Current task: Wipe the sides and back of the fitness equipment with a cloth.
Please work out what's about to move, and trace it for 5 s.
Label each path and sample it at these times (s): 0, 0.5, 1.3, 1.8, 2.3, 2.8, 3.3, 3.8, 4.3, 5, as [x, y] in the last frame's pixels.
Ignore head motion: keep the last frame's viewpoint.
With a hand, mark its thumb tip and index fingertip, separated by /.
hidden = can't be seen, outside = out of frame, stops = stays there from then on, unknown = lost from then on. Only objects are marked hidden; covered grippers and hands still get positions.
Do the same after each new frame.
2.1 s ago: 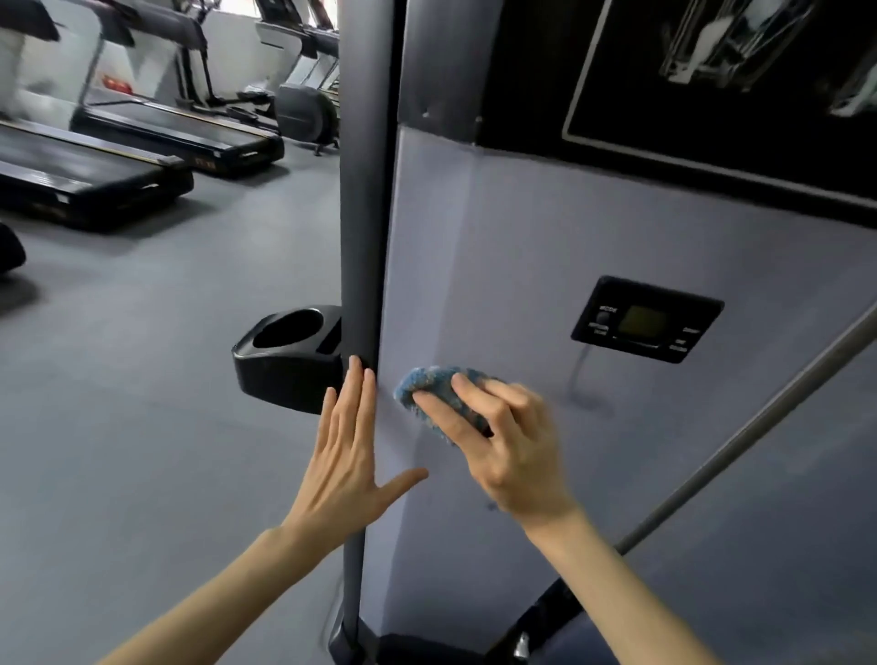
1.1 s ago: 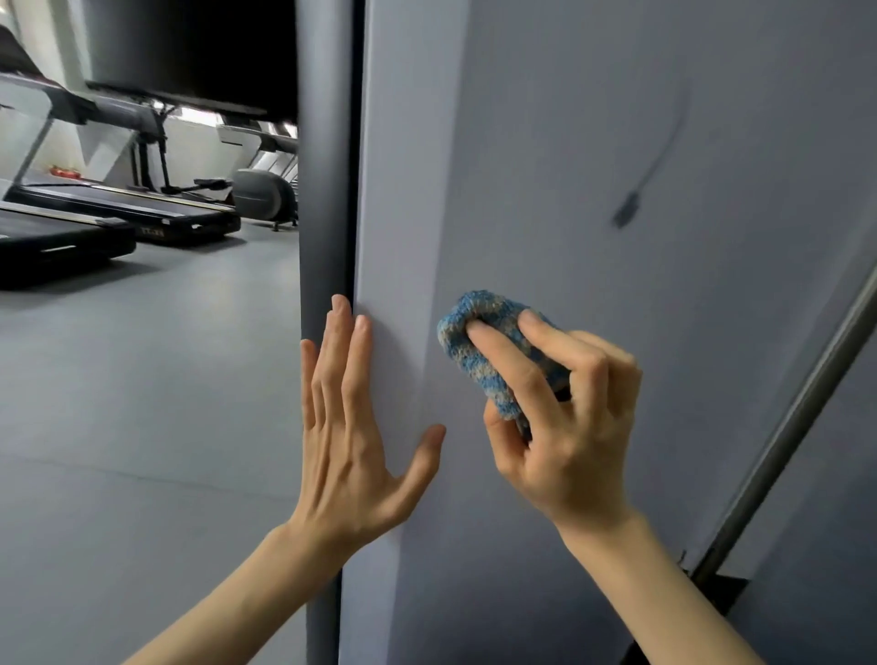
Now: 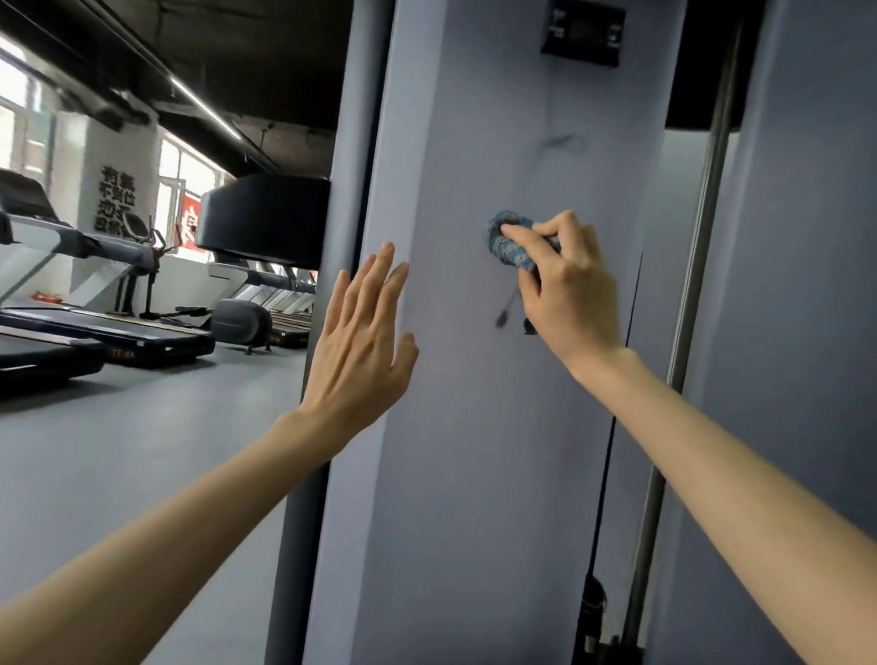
blue-gray cleaning cloth: [517, 241] [612, 116] [537, 107] [481, 130] [473, 125] [527, 119] [585, 128] [632, 119] [621, 149] [571, 212]
left hand: [406, 331]/[400, 261] [429, 268]/[418, 196] [418, 265]/[417, 201] [410, 261]/[399, 205] [402, 256]/[390, 208] stops
right hand: [535, 269]/[514, 229] [609, 125]/[623, 102] [524, 108]/[554, 71] [484, 162]/[494, 100] [485, 157]/[470, 104] [546, 150]/[530, 97] [600, 162]/[591, 106] [640, 150]/[645, 99] [633, 179]/[629, 132] [593, 249]/[578, 193]

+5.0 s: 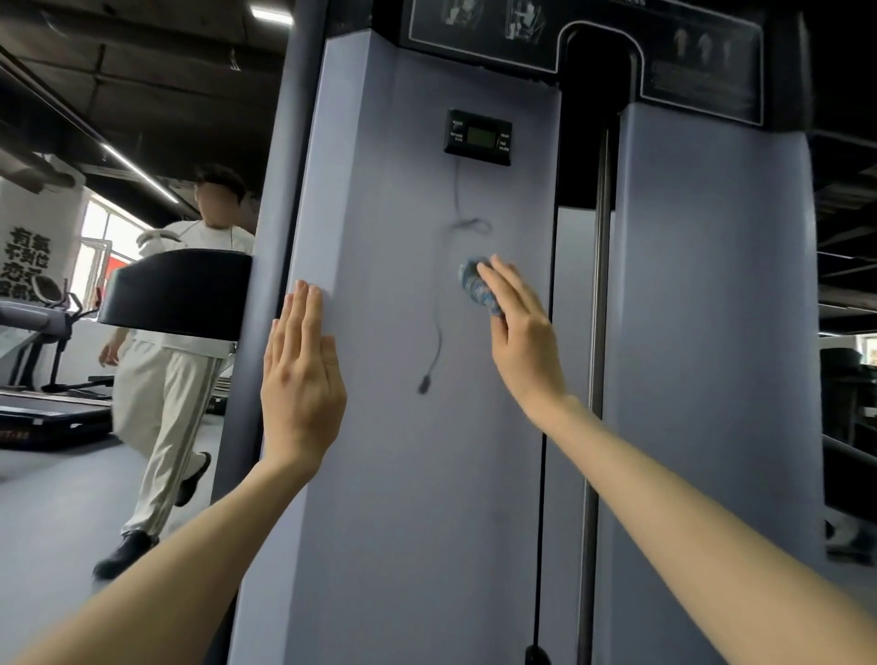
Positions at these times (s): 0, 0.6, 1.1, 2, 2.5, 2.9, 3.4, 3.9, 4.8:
blue-gray cleaning cloth: [481, 285] [402, 360] [304, 318] [332, 329] [402, 317] [360, 407] [372, 415] [387, 463] [490, 376]
left hand: [321, 336]/[311, 290] [328, 345]/[312, 295] [265, 424]/[254, 381] [242, 429]/[253, 394] [316, 455]/[253, 388] [318, 467]/[251, 387] [320, 466]/[248, 396] [325, 484]/[246, 403] [322, 486]/[248, 406]
right hand: [504, 318]/[485, 269] [433, 374]/[396, 340] [327, 336]/[291, 318] [366, 350]/[324, 320] [417, 337]/[398, 307] [392, 408]/[356, 395] [413, 414]/[370, 408] [429, 446]/[390, 451] [519, 409]/[494, 372]

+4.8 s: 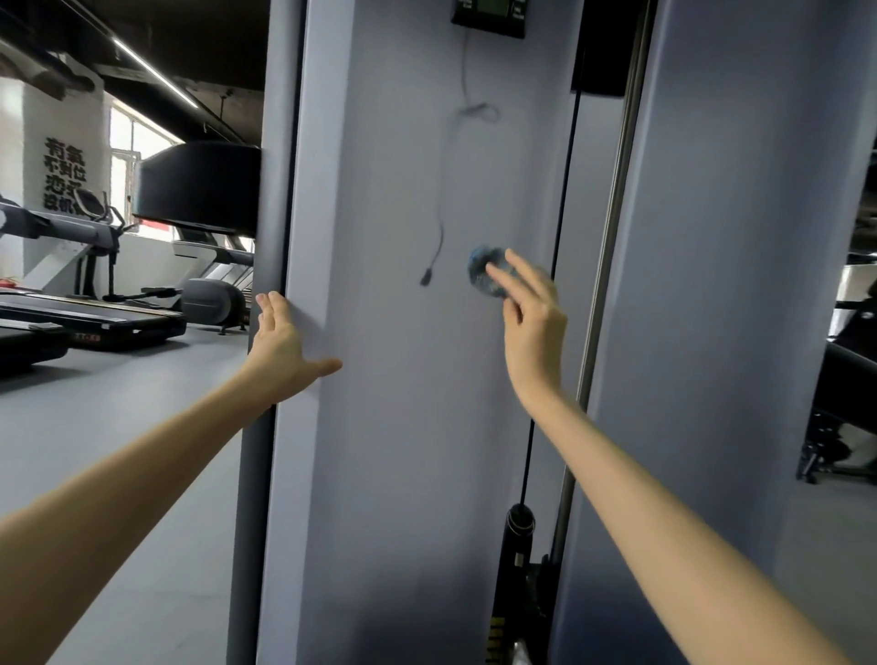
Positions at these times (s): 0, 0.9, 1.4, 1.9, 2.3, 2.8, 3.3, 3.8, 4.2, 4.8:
blue-gray cleaning cloth: [491, 271] [418, 428] [380, 407] [303, 303] [270, 481] [272, 492] [336, 470] [381, 392] [415, 398] [447, 425]
left hand: [337, 364]/[269, 293] [338, 388]/[269, 320] [332, 436]/[259, 368] [326, 453]/[256, 386] [298, 537]/[265, 480] [296, 555]/[261, 504] [298, 567]/[278, 503] [299, 574]/[275, 504] [308, 583]/[282, 505] [315, 570]/[281, 515]
right hand: [517, 303]/[495, 267] [442, 426]/[416, 421] [409, 411]/[379, 396] [338, 324]/[304, 300] [296, 487]/[274, 482] [294, 489]/[279, 491] [356, 475]/[334, 467] [397, 416]/[377, 386] [437, 414]/[414, 385] [471, 438]/[447, 414]

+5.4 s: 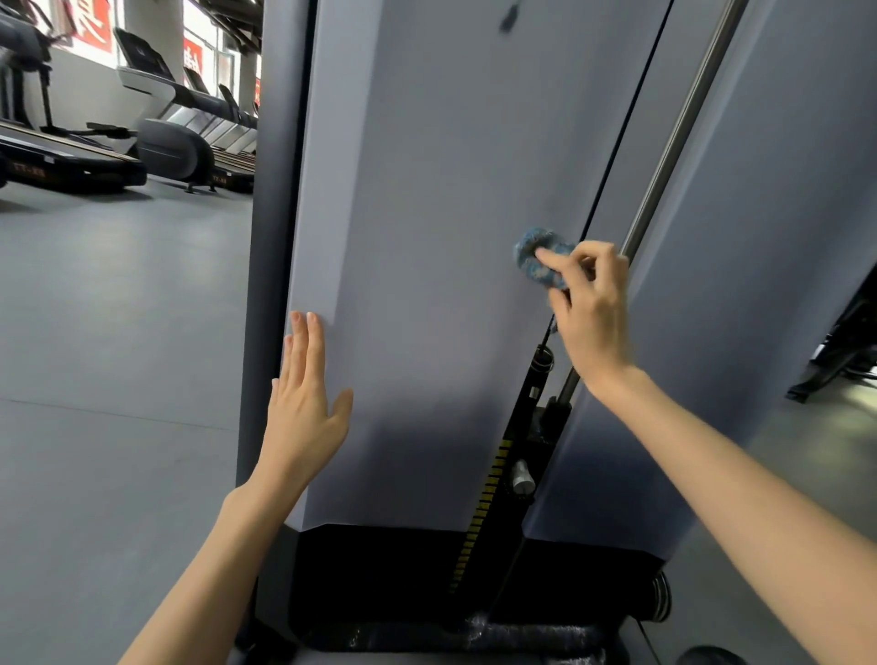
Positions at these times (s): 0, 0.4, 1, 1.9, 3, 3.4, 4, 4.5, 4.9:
blue-gray cleaning cloth: [545, 259] [480, 412] [465, 422] [476, 358] [345, 269] [289, 372] [281, 455] [297, 495] [333, 365]
left hand: [341, 386]/[301, 311] [340, 386]/[307, 311] [337, 378]/[309, 310] [339, 379]/[308, 311] [272, 365]/[260, 328] [255, 370]/[266, 354] [247, 383]/[266, 374] [256, 388]/[265, 372] [262, 383]/[269, 369]
right hand: [559, 285]/[545, 250] [508, 413]/[475, 406] [475, 446]/[463, 419] [494, 381]/[477, 352] [366, 290]/[343, 247] [320, 380]/[289, 359] [313, 469]/[281, 438] [289, 517]/[271, 500] [363, 365]/[325, 351]

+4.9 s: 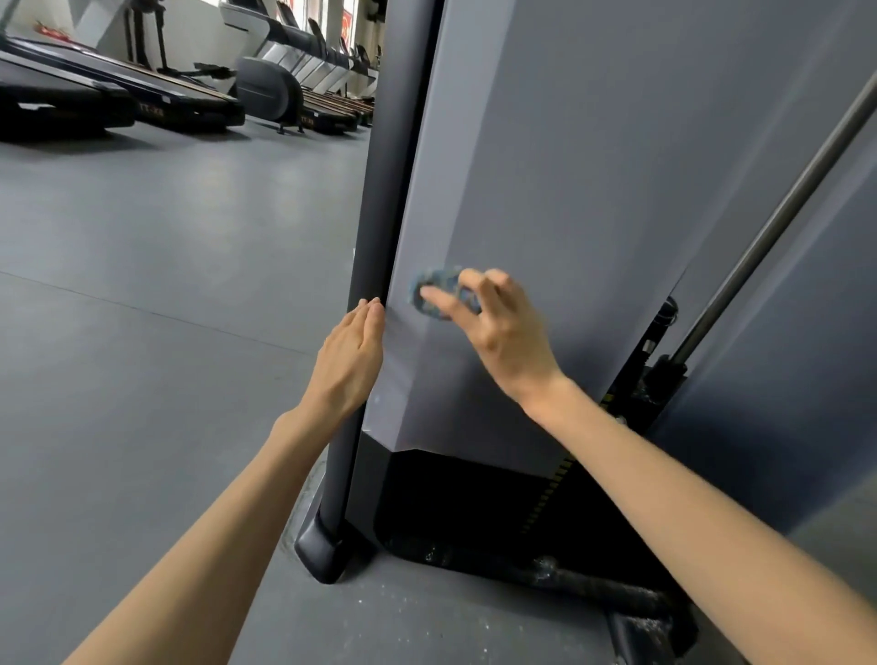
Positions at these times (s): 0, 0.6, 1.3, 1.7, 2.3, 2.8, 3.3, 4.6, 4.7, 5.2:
blue-gray cleaning cloth: [443, 293] [417, 445] [435, 432] [471, 406] [531, 405] [582, 367] [550, 384] outside outside outside
left hand: [374, 304]/[377, 294] [413, 313]/[405, 278] [422, 329]/[402, 277] [429, 335]/[402, 281] [453, 342]/[430, 269] [459, 344]/[427, 269] [427, 343]/[433, 266] [415, 45]/outside [403, 59]/outside [404, 104]/[423, 12]
right hand: [473, 296]/[436, 277] [432, 451]/[418, 445] [451, 431]/[433, 428] [490, 410]/[470, 401] [544, 413]/[534, 396] [598, 383]/[583, 363] [565, 398]/[553, 380] outside outside outside

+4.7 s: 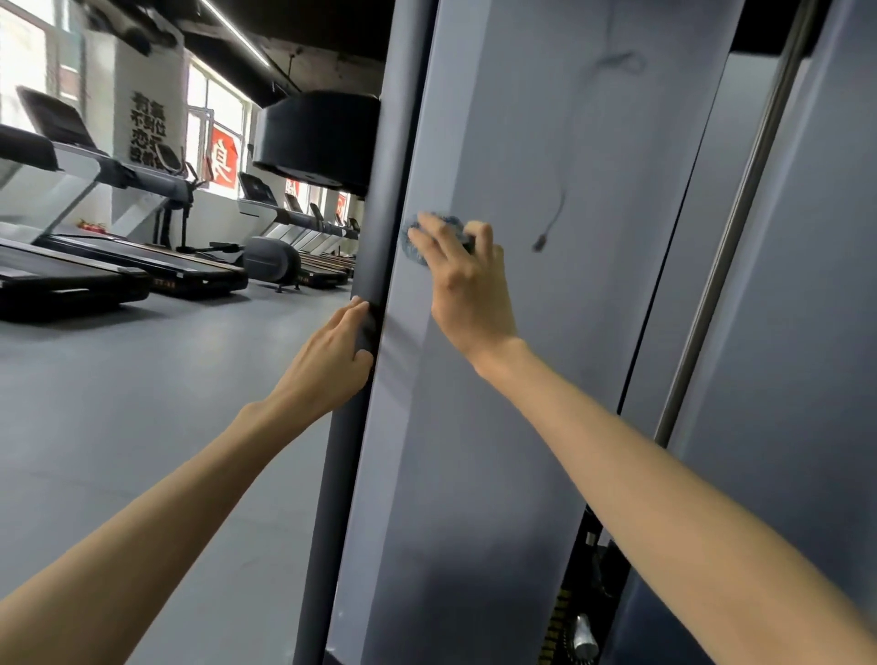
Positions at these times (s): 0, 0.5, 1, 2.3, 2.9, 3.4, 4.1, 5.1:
blue-gray cleaning cloth: [430, 239] [434, 283] [444, 374] [602, 153] [447, 379] [438, 435] [472, 377] [470, 479]
left hand: [355, 352]/[366, 302] [357, 375]/[370, 316] [386, 330]/[381, 272] [454, 264]/[441, 201] [461, 251]/[440, 204] [454, 265]/[438, 203] [445, 277]/[431, 207] [441, 280]/[423, 229]
right hand: [456, 263]/[423, 230] [462, 300]/[428, 271] [470, 370]/[436, 360] [599, 187]/[617, 142] [476, 384]/[434, 371] [457, 436]/[421, 429] [492, 374]/[456, 369] [488, 483]/[456, 480]

